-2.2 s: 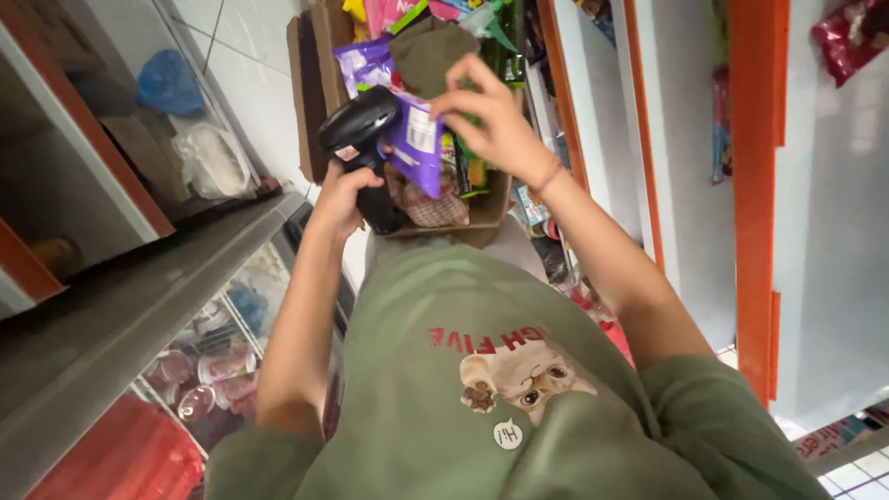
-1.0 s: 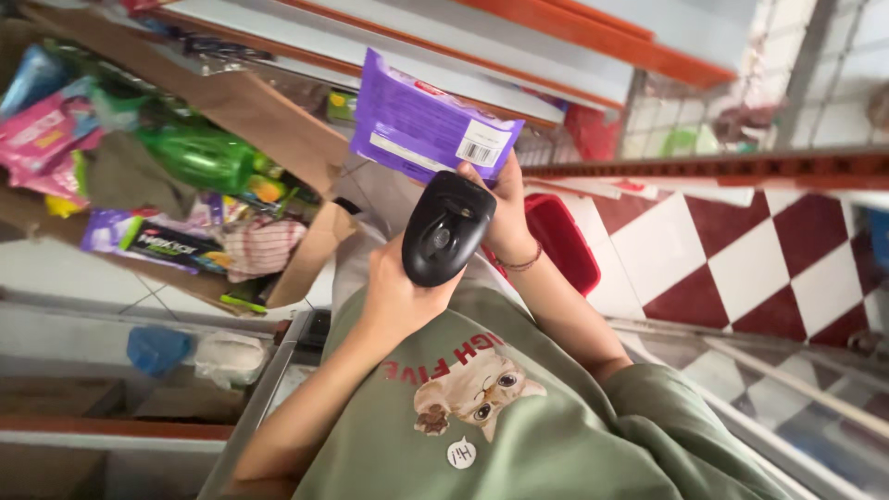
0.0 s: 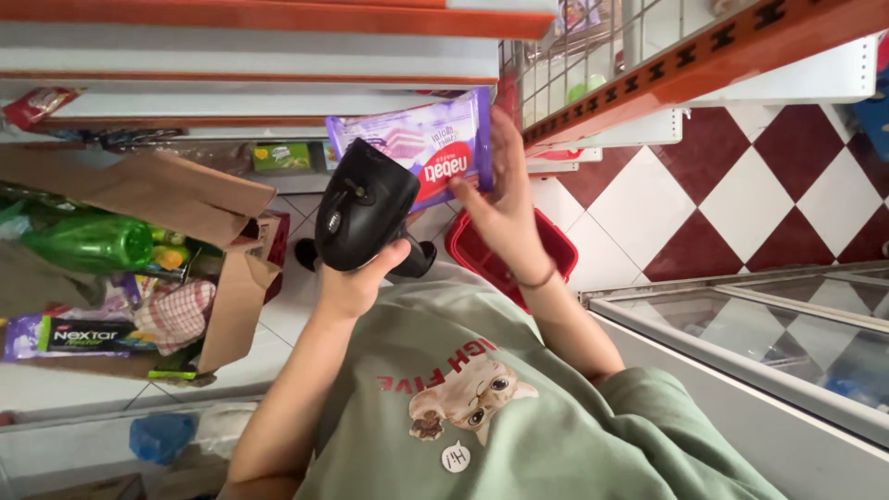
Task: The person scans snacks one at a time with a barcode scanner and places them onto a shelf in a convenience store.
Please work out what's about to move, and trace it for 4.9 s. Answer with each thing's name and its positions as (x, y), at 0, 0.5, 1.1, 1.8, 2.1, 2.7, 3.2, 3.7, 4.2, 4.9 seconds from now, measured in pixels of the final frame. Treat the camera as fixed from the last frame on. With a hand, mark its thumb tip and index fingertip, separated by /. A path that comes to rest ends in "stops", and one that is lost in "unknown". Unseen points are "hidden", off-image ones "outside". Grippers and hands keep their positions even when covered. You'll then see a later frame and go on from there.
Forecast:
black barcode scanner: (365, 206) (409, 150) (417, 113) (462, 91) (470, 92) (443, 98) (278, 220) (130, 396) (121, 416) (151, 417)
purple Nabati wafer pack: (414, 149) (473, 161) (477, 80) (504, 58) (506, 58) (498, 23) (551, 17) stops
purple Nabati wafer pack: (31, 337) (31, 337) (31, 337) (31, 337) (31, 337) (31, 337) (31, 337) (31, 337) (31, 337) (95, 403)
left hand: (406, 245)/(396, 203) (418, 211)/(421, 121) (449, 156)/(441, 107) (475, 129)/(475, 87) (478, 117)/(481, 80) (451, 123)/(446, 83) (311, 235)/(287, 224) (158, 393)/(142, 396) (142, 405)/(145, 408) (169, 406)/(173, 409)
right hand: (455, 182)/(489, 111) (509, 141)/(522, 100) (514, 127)/(518, 100) (559, 70)/(569, 51) (562, 60)/(571, 45) (543, 59)/(566, 25) (334, 176)/(323, 146) (157, 351)/(130, 340) (132, 387)/(125, 379) (109, 365)/(96, 371)

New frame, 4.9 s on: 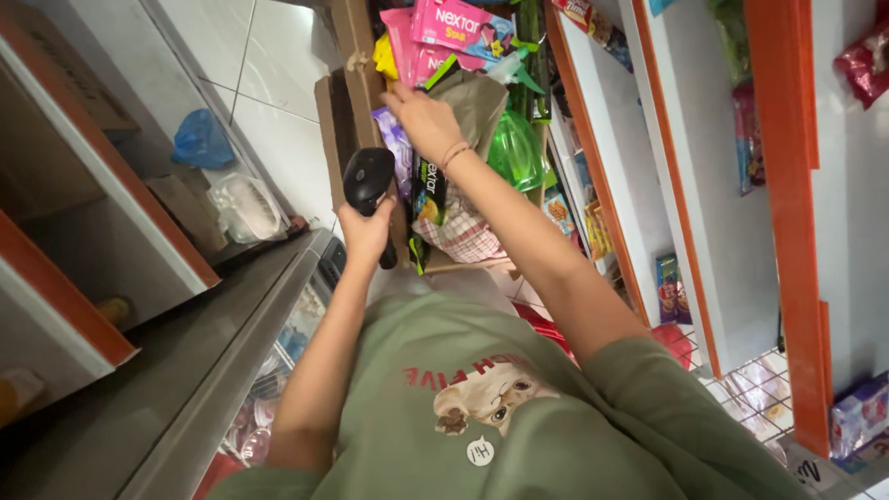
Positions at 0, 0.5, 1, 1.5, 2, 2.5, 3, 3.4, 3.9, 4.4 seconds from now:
black barcode scanner: (368, 182) (359, 177) (385, 161) (555, 246) (708, 346) (782, 426) (793, 410) (861, 420) outside (745, 335)
purple Nabati wafer pack: (394, 143) (403, 139) (479, 154) (617, 210) (714, 287) (833, 393) (829, 413) (855, 426) (845, 422) (864, 416)
left hand: (391, 198)/(386, 200) (386, 196)/(380, 187) (409, 203)/(407, 157) (560, 281)/(562, 241) (701, 376)/(722, 329) (764, 456)/(807, 405) (774, 444)/(793, 429) (833, 443)/(853, 421) (871, 455)/outside (737, 369)/(736, 352)
right hand: (405, 115)/(390, 100) (403, 115)/(401, 110) (540, 172)/(532, 166) (627, 245)/(647, 212) (718, 325)/(734, 309) (801, 452)/(834, 418) (851, 476)/(873, 480) (877, 475)/outside (855, 450)/(886, 472) (817, 364)/(852, 371)

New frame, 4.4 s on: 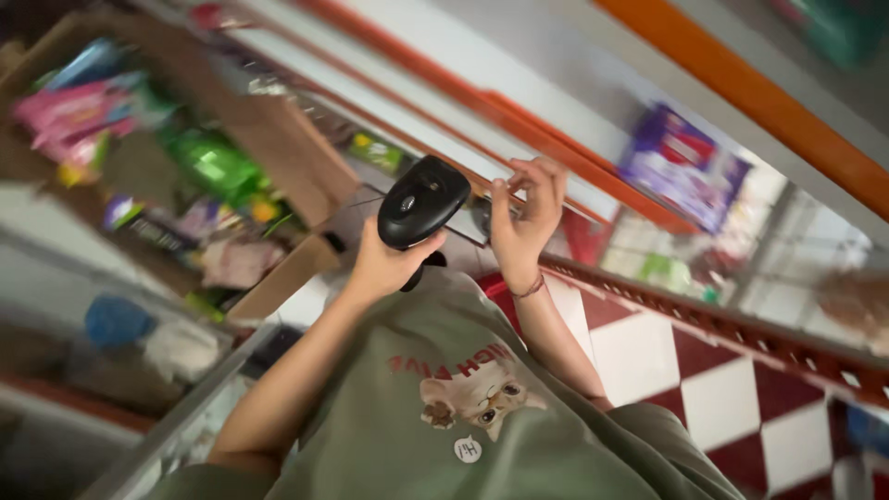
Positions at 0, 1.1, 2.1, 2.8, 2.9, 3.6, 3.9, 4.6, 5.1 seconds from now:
black barcode scanner: (422, 201) (132, 264) (78, 251) (170, 244) (193, 242) (330, 234) (418, 224) (655, 193) (664, 183)
purple Nabati wafer pack: (121, 212) hidden (148, 206) (288, 172) (309, 171) (392, 185) (491, 193) (707, 188) (700, 183)
left hand: (444, 237)/(435, 222) (159, 265)/(157, 264) (116, 272)/(96, 249) (201, 271)/(176, 240) (224, 269)/(202, 241) (365, 278)/(362, 239) (439, 269)/(445, 219) (648, 241)/(652, 217) (661, 228)/(665, 143)
right hand: (498, 180)/(513, 164) (163, 224)/(163, 228) (169, 200)/(161, 183) (286, 199)/(295, 160) (306, 198)/(320, 162) (407, 219)/(411, 187) (527, 225)/(566, 194) (752, 236)/(774, 226) (742, 219)/(779, 215)

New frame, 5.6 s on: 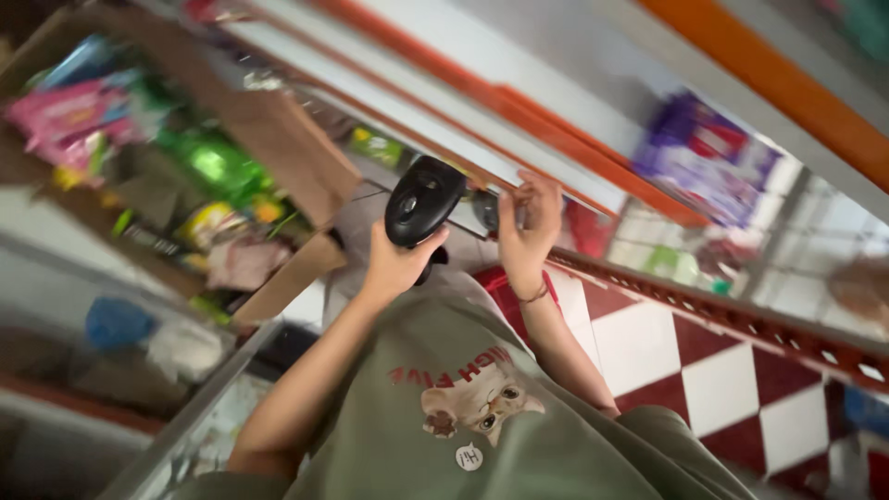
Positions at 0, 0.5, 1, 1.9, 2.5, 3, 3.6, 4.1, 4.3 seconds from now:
black barcode scanner: (424, 200) (188, 250) (126, 208) (132, 241) (145, 194) (157, 203) (176, 207) (190, 234) (192, 233)
yellow Tango cheese wafer pack: (213, 224) (213, 224) (213, 224) (213, 224) (213, 224) (213, 224) (213, 224) (252, 225) (260, 219)
green spray bottle: (219, 164) (219, 164) (253, 179) (213, 181) (170, 135) stops
left hand: (446, 232)/(439, 222) (225, 257)/(215, 250) (157, 215)/(149, 215) (171, 261)/(143, 236) (183, 203)/(166, 189) (193, 214)/(165, 202) (208, 220)/(198, 213) (216, 247)/(211, 242) (219, 245)/(209, 242)
right hand: (506, 195)/(522, 175) (246, 228)/(228, 211) (241, 214)/(225, 159) (241, 188)/(234, 148) (299, 209)/(280, 180) (286, 215)/(280, 216) (300, 219)/(294, 217) (276, 225)/(285, 202) (285, 222)/(291, 203)

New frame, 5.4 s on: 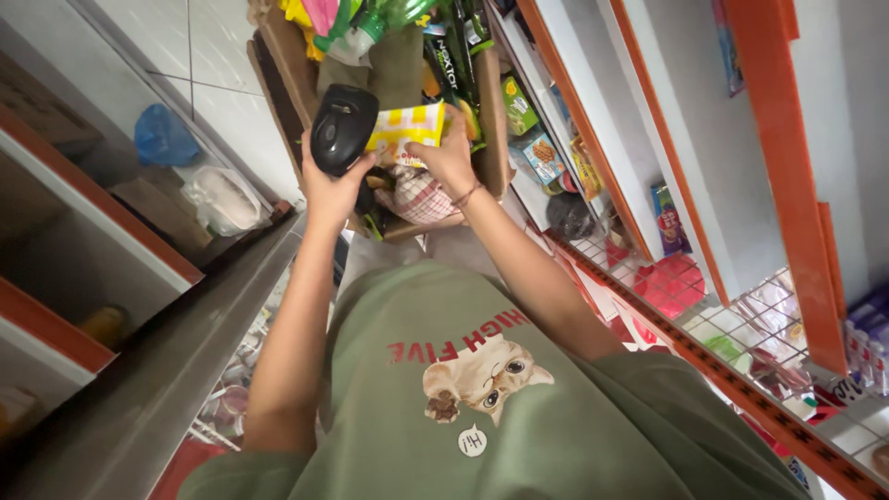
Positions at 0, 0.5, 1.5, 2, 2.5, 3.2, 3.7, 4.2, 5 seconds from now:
black barcode scanner: (343, 129) (405, 158) (654, 361) (732, 407) (731, 345) (837, 341) (887, 313) outside outside
yellow Tango cheese wafer pack: (406, 132) (535, 133) (772, 341) (825, 380) (860, 411) outside outside outside (884, 299)
left hand: (374, 158)/(331, 124) (430, 185)/(402, 144) (631, 383)/(658, 353) (717, 440)/(757, 380) (705, 392)/(732, 359) (802, 383)/(836, 348) (855, 351)/(867, 332) (875, 370)/outside (871, 371)/outside
right hand: (409, 147)/(444, 106) (526, 162)/(541, 133) (769, 336)/(780, 305) (780, 374)/(798, 381) (816, 442)/outside (876, 404)/outside (883, 369)/outside (888, 370)/outside (884, 371)/outside

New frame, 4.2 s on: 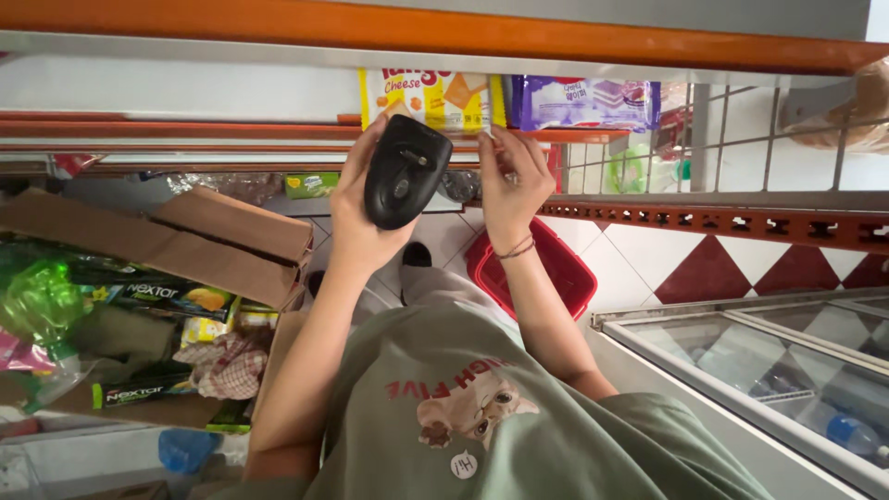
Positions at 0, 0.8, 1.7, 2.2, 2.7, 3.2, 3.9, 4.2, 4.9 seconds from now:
black barcode scanner: (406, 171) (423, 166) (245, 331) (186, 369) (186, 373) (113, 413) (218, 383) (263, 395) (369, 311)
yellow Tango cheese wafer pack: (432, 97) (436, 89) (496, 37) stops
yellow Tango cheese wafer pack: (206, 329) (206, 329) (206, 329) (206, 329) (196, 329) (175, 353) (235, 309) (291, 277) (410, 252)
left hand: (417, 190)/(404, 142) (422, 190)/(419, 139) (281, 342)/(253, 329) (215, 368)/(210, 369) (216, 376)/(213, 376) (153, 428)/(147, 388) (256, 400)/(227, 375) (289, 401)/(254, 384) (407, 340)/(392, 304)
right hand: (484, 137)/(495, 127) (493, 136)/(498, 113) (274, 282)/(251, 271) (235, 334)/(209, 334) (227, 326)/(204, 320) (220, 341)/(188, 352) (281, 286)/(216, 284) (343, 247)/(266, 239) (414, 248)/(403, 185)

